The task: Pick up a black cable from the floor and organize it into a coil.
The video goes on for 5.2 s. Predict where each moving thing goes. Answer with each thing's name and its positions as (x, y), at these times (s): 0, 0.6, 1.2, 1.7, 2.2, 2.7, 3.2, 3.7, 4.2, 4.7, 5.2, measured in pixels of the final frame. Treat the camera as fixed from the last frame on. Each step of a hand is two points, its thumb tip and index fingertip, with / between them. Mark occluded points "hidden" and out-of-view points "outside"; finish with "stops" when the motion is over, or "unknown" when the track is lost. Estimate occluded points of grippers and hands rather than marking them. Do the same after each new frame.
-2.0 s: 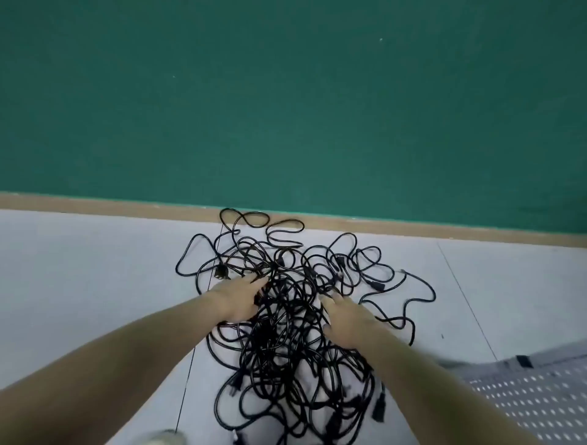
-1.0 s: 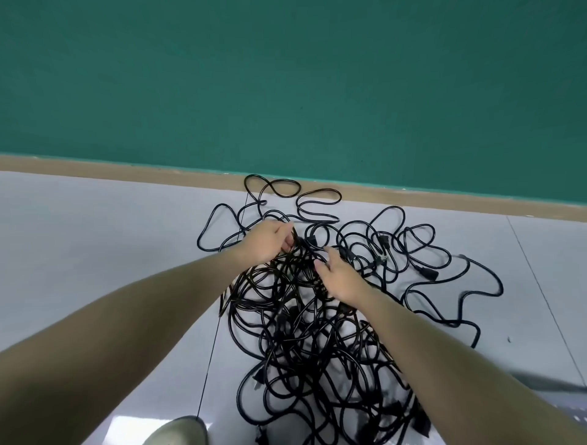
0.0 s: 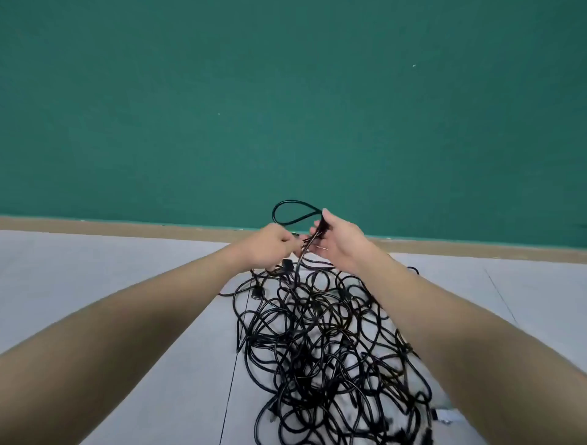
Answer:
black power cable: (314, 229) (389, 175) (280, 195) (254, 243) (266, 179) (406, 158) (435, 128) (404, 248) (498, 282) (482, 297) (424, 340)
left hand: (304, 240)/(294, 260) (263, 199)/(228, 250) (183, 198)/(197, 205) (253, 196)/(285, 196) (236, 182)/(260, 181) (315, 174)/(328, 246) (348, 233)/(338, 289) (440, 290)/(404, 386) (367, 319)/(282, 335) (433, 325)/(347, 315) (397, 274)/(394, 238)
right hand: (322, 213)/(315, 225) (456, 137)/(429, 166) (405, 220)/(412, 207) (225, 332)/(234, 307) (372, 211)/(382, 278) (549, 163)/(549, 226) (570, 186)/(530, 222) (438, 237)/(379, 279) (525, 213)/(540, 234) (475, 246)/(407, 256) (425, 384)/(336, 373)

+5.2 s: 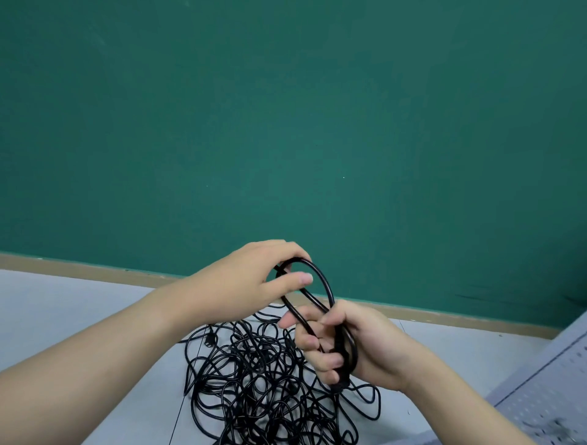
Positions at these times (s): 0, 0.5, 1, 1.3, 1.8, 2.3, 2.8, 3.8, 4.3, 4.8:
black power cable: (321, 307) (322, 310) (339, 269) (352, 257) (355, 280) (378, 274) (392, 293) (330, 312) (333, 304) (348, 298)
left hand: (311, 276)/(313, 266) (313, 288)/(304, 297) (282, 258)/(259, 284) (270, 249)/(273, 267) (327, 277)/(317, 314) (305, 289)/(278, 315) (282, 292)/(245, 303) (325, 292)/(276, 290) (295, 257)/(266, 281) (305, 274)/(283, 321)
right hand: (319, 323)/(282, 325) (296, 339)/(279, 339) (335, 273)/(344, 295) (345, 261)/(348, 284) (326, 267)/(307, 273) (360, 254)/(353, 267) (389, 262)/(392, 272) (302, 326)/(294, 325) (314, 292)/(313, 310) (347, 268)/(312, 295)

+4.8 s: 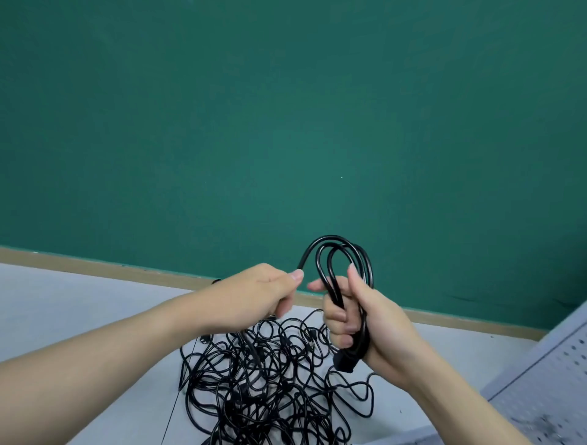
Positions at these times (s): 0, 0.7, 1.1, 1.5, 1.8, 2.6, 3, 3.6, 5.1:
black power cable: (344, 294) (362, 285) (366, 283) (372, 279) (391, 275) (342, 287) (323, 288) (383, 275) (391, 273)
left hand: (302, 270)/(279, 315) (332, 293)/(320, 331) (310, 289)/(296, 325) (328, 295)/(287, 335) (315, 287)/(267, 316) (309, 253)/(292, 273) (312, 261)/(289, 281) (288, 278)/(282, 311) (316, 276)/(282, 317)
right hand: (344, 264)/(308, 289) (334, 268)/(329, 283) (352, 260)/(347, 273) (358, 250)/(358, 265) (383, 246)/(385, 258) (343, 243)/(318, 264) (294, 289)/(289, 279) (369, 250)/(366, 251) (378, 242)/(372, 252)

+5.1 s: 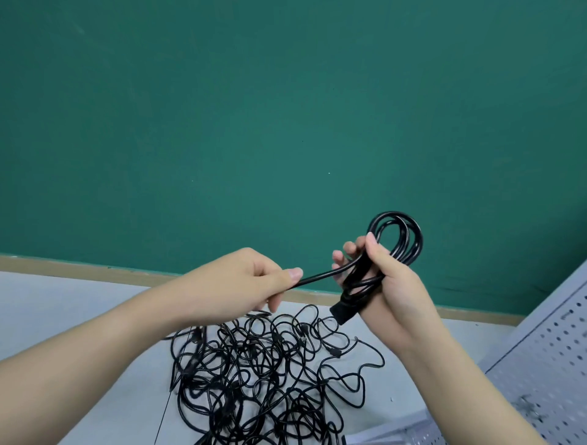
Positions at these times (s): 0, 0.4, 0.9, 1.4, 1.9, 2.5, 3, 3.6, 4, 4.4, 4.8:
black power cable: (376, 264) (392, 273) (347, 284) (313, 306) (340, 275) (309, 302) (302, 308) (293, 306) (289, 307) (315, 297) (347, 284)
left hand: (304, 269)/(271, 310) (285, 261)/(242, 281) (301, 246)/(269, 271) (319, 289)/(299, 302) (272, 227)/(239, 261) (280, 244)/(256, 274) (298, 265)/(283, 294) (287, 228)/(248, 267) (288, 234)/(253, 254) (282, 220)/(256, 262) (279, 254)/(246, 289)
right hand: (363, 234)/(358, 244) (381, 243)/(384, 248) (344, 254)/(312, 263) (295, 334)/(283, 318) (309, 285)/(300, 271) (276, 320)/(262, 319) (270, 333)/(254, 332) (256, 309)/(248, 316) (247, 318)/(260, 326) (278, 282)/(302, 308) (324, 256)/(326, 280)

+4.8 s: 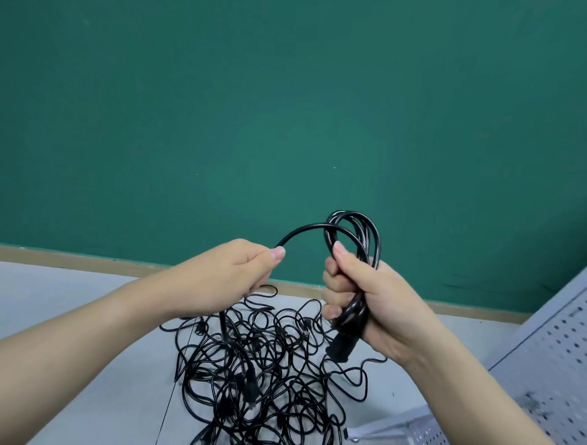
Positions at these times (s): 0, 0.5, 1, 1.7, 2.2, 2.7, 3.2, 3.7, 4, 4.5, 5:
black power cable: (353, 277) (342, 284) (400, 265) (389, 273) (365, 279) (381, 274) (320, 296) (300, 316) (323, 307) (339, 287) (331, 285)
left hand: (285, 247)/(252, 281) (312, 272)/(283, 310) (286, 310)/(290, 320) (310, 259)/(293, 305) (319, 300)/(278, 322) (293, 294)/(239, 294) (310, 280)/(283, 289) (301, 293)/(242, 274) (265, 234)/(225, 257) (288, 267)/(263, 305) (312, 274)/(285, 324)
right hand: (330, 249)/(333, 273) (304, 272)/(293, 277) (379, 233)/(377, 244) (370, 241)/(375, 251) (340, 252)/(342, 269) (367, 239)/(371, 253) (317, 266)/(296, 288) (276, 341)/(271, 340) (295, 312)/(295, 330) (316, 255)/(297, 282) (297, 266)/(303, 275)

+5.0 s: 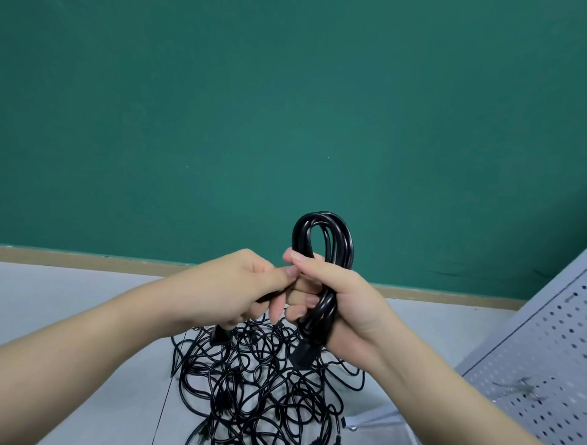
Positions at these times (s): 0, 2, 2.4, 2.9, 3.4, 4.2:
black power cable: (323, 277) hidden (329, 277) (328, 281) (363, 262) (346, 282)

